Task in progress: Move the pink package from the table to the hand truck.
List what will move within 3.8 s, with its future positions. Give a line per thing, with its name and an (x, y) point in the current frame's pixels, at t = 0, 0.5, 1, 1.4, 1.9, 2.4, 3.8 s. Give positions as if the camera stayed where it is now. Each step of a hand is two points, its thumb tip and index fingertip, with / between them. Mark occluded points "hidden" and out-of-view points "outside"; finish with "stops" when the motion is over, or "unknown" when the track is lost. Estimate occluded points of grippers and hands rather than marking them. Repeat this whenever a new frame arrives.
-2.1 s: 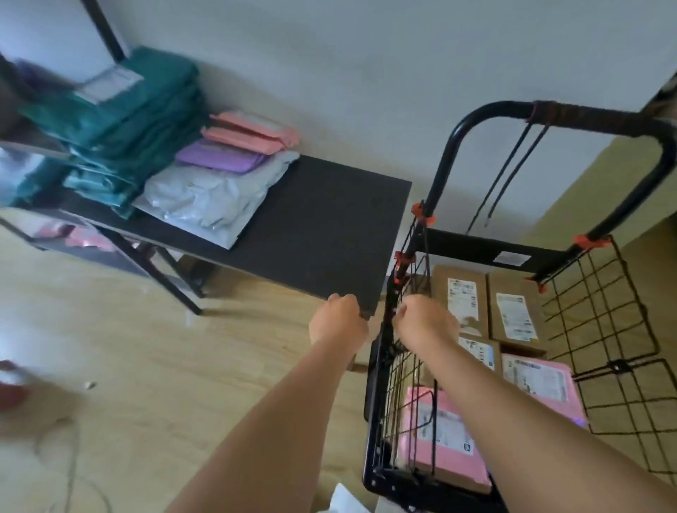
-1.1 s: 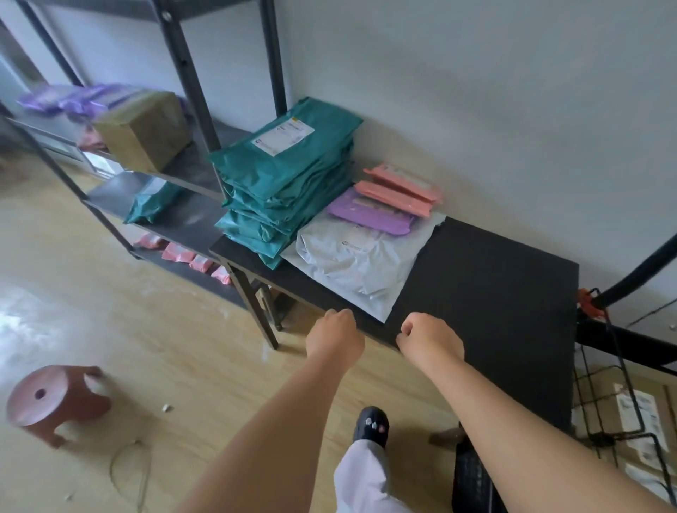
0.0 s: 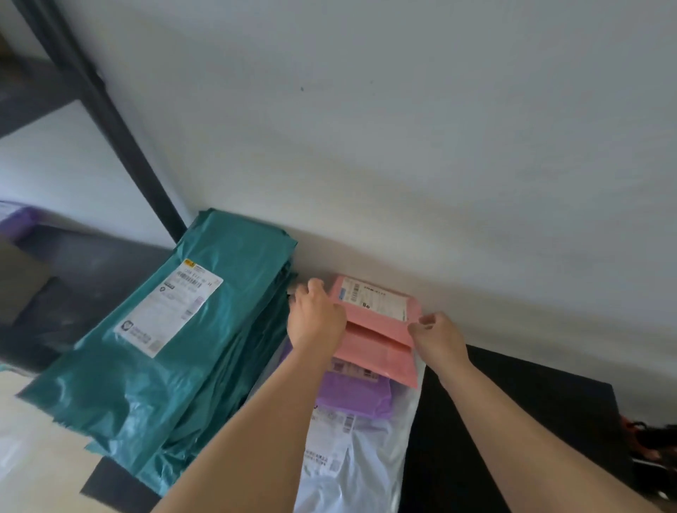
pink package with white label: (373, 308) (374, 314) (375, 312) (376, 319) (383, 332) (457, 358) outside
left hand: (329, 304)/(319, 284) (341, 297)/(322, 291) (342, 298)/(334, 282) (343, 268)/(324, 285) (350, 282)/(348, 285) (429, 303)/(415, 306) outside
right hand: (411, 324)/(418, 317) (407, 320)/(417, 315) (415, 311)/(419, 317) (414, 296)/(421, 316) (424, 310)/(414, 313) (517, 361)/(509, 366) outside

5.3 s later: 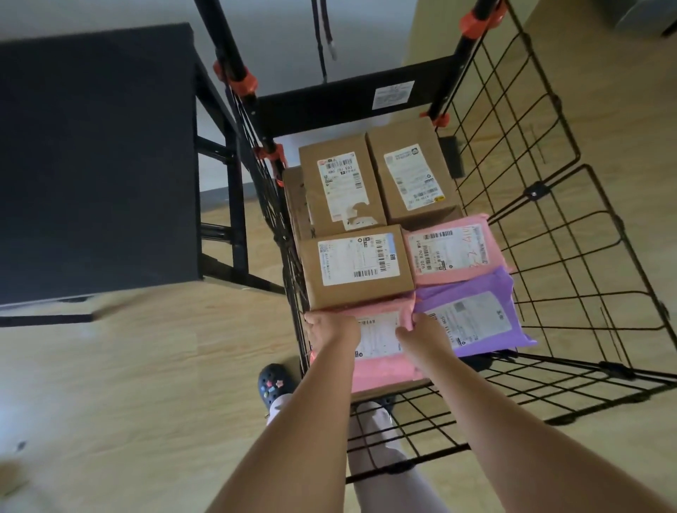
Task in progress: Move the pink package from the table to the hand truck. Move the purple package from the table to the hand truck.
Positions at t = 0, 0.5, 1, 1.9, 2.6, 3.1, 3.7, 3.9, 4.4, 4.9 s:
left hand: (338, 328)/(307, 320) (344, 330)/(314, 322) (352, 322)/(352, 324) outside outside outside outside outside outside outside
right hand: (401, 330)/(405, 324) (405, 324)/(408, 324) (406, 290)/(406, 307) (54, 272)/(74, 273) outside outside outside outside outside outside

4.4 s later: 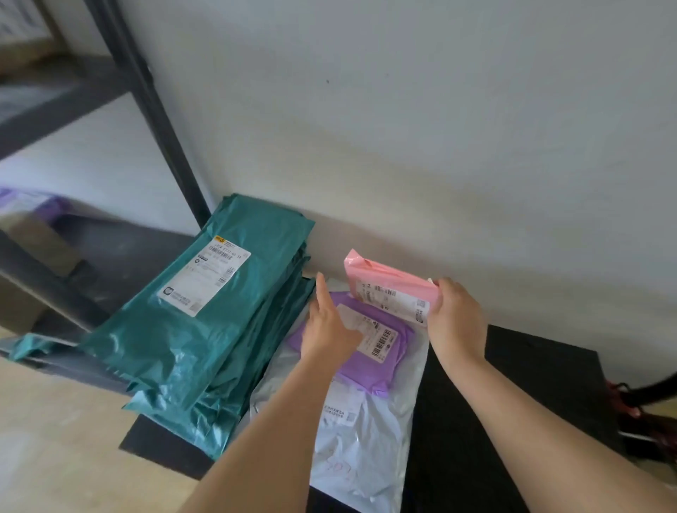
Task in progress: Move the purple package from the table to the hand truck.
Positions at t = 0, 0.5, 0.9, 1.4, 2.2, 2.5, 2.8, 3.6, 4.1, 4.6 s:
pink package with white label: (391, 288) (413, 336) (444, 353) (601, 462) outside outside outside outside outside outside
left hand: (355, 335)/(318, 272) (387, 305)/(371, 309) (410, 310)/(395, 329) (570, 407)/(543, 419) outside outside outside outside outside outside
right hand: (434, 300)/(432, 289) (467, 324)/(462, 330) (506, 347)/(528, 349) outside outside outside outside outside outside outside

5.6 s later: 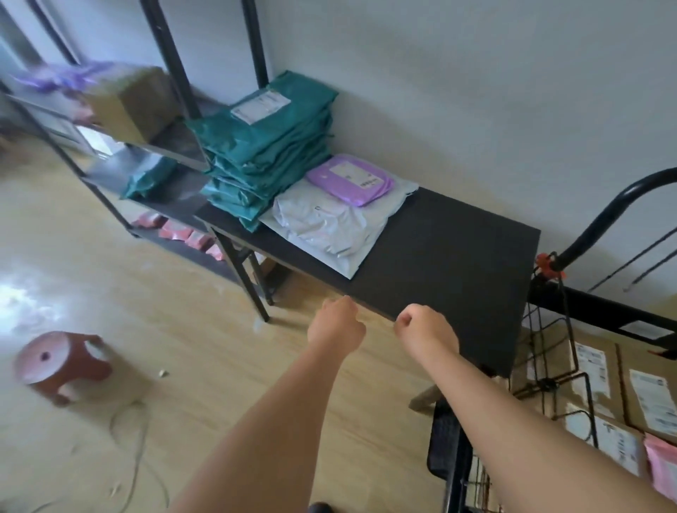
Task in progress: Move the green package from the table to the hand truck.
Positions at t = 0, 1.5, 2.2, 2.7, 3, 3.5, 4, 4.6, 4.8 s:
purple package: (350, 179) (350, 178) (367, 168) (429, 213) (480, 272) (672, 431) outside outside outside
left hand: (351, 322)/(352, 309) (333, 183)/(321, 198) (356, 182)/(356, 180) (404, 209)/(410, 211) (455, 246)/(461, 253) (657, 382)/(638, 366) outside (660, 510)/(663, 506) outside
right hand: (407, 317)/(400, 321) (363, 189)/(377, 196) (378, 193)/(388, 196) (445, 218)/(461, 222) (501, 274)/(506, 278) outside outside outside outside

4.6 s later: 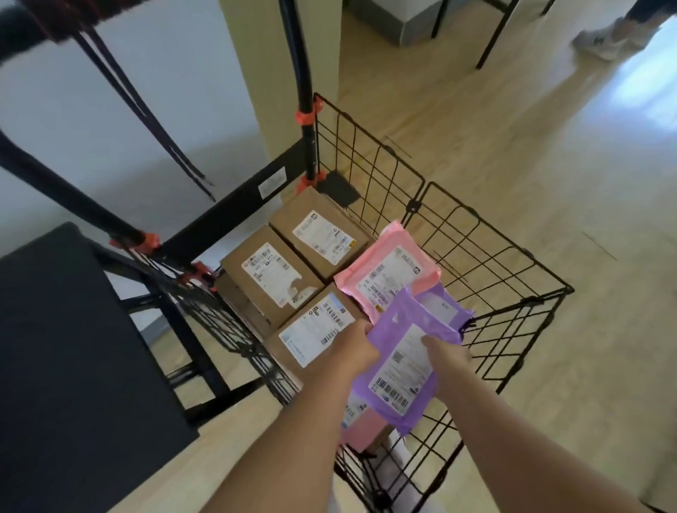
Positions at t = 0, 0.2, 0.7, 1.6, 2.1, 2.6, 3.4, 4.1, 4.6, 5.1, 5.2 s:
purple package: (407, 360) (422, 358) (437, 330) (430, 318) stops
left hand: (370, 349)/(372, 332) (391, 349)/(390, 321) (400, 340)/(405, 301) (401, 316)/(390, 270) (403, 319)/(394, 276) (374, 335)/(368, 304) (105, 484)/(85, 442) outside outside unknown
right hand: (419, 342)/(438, 352) (433, 341)/(463, 343) (461, 331)/(479, 335) (423, 319)/(472, 318) (419, 313)/(423, 298) (401, 321)/(395, 308) (166, 442)/(150, 436) outside outside outside outside

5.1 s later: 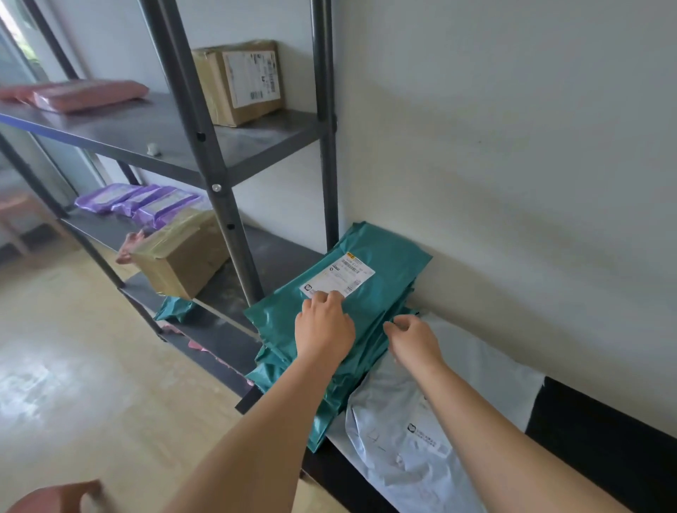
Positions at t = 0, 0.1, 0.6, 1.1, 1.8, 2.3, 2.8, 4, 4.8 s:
green package: (344, 286) (344, 286) (344, 301) (349, 298) (474, 376) outside hidden outside outside
left hand: (341, 310)/(337, 292) (336, 300)/(332, 282) (332, 272)/(322, 259) (337, 251)/(324, 240) (454, 302)/(445, 303) outside outside outside outside
right hand: (386, 320)/(390, 319) (384, 313)/(386, 316) (373, 287)/(382, 293) (388, 285)/(391, 274) (512, 374)/(528, 362) outside unknown

